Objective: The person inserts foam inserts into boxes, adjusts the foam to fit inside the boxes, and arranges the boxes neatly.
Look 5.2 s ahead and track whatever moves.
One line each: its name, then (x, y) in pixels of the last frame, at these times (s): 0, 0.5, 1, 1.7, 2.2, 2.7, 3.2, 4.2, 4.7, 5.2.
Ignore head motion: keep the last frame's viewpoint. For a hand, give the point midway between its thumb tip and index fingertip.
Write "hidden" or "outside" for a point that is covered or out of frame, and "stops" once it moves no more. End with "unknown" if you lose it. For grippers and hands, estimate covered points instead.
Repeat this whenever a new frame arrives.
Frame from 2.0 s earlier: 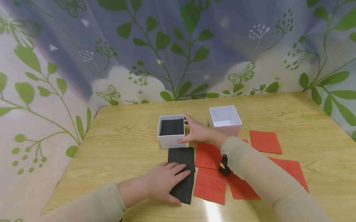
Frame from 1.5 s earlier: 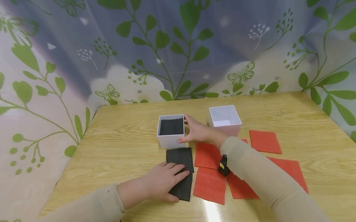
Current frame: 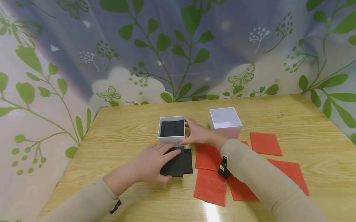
black foam square: (172, 162) (170, 151) (169, 141) (171, 134) (172, 129) (172, 128) stops
left hand: (177, 161) (175, 152) (174, 142) (175, 135) (175, 130) (175, 129) stops

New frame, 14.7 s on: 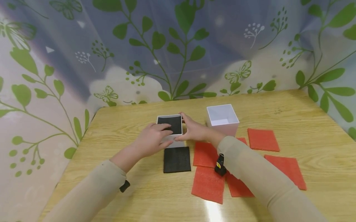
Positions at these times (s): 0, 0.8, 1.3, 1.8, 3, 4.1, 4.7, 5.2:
left hand: (173, 136) (163, 136) (164, 136) (165, 129) (180, 131) (184, 130) (183, 132) (181, 134)

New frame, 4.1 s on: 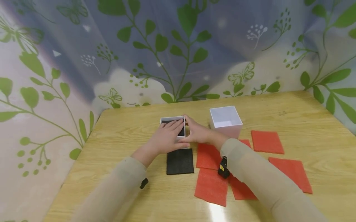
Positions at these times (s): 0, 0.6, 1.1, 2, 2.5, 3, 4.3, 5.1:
left hand: (187, 132) (186, 133) (184, 136) (177, 139) (166, 138) (165, 136) (178, 137) (185, 133)

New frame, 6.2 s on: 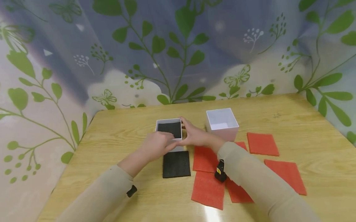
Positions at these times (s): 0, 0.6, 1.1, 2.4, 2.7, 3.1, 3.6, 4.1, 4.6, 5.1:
black foam square: (176, 164) (176, 164) (176, 164) (176, 164) (176, 164) (176, 164) (176, 164) (175, 169) (173, 172) (167, 165)
left hand: (176, 142) (167, 141) (171, 141) (165, 142) (169, 143) (174, 164) (181, 167) (178, 170) (178, 170) (170, 166)

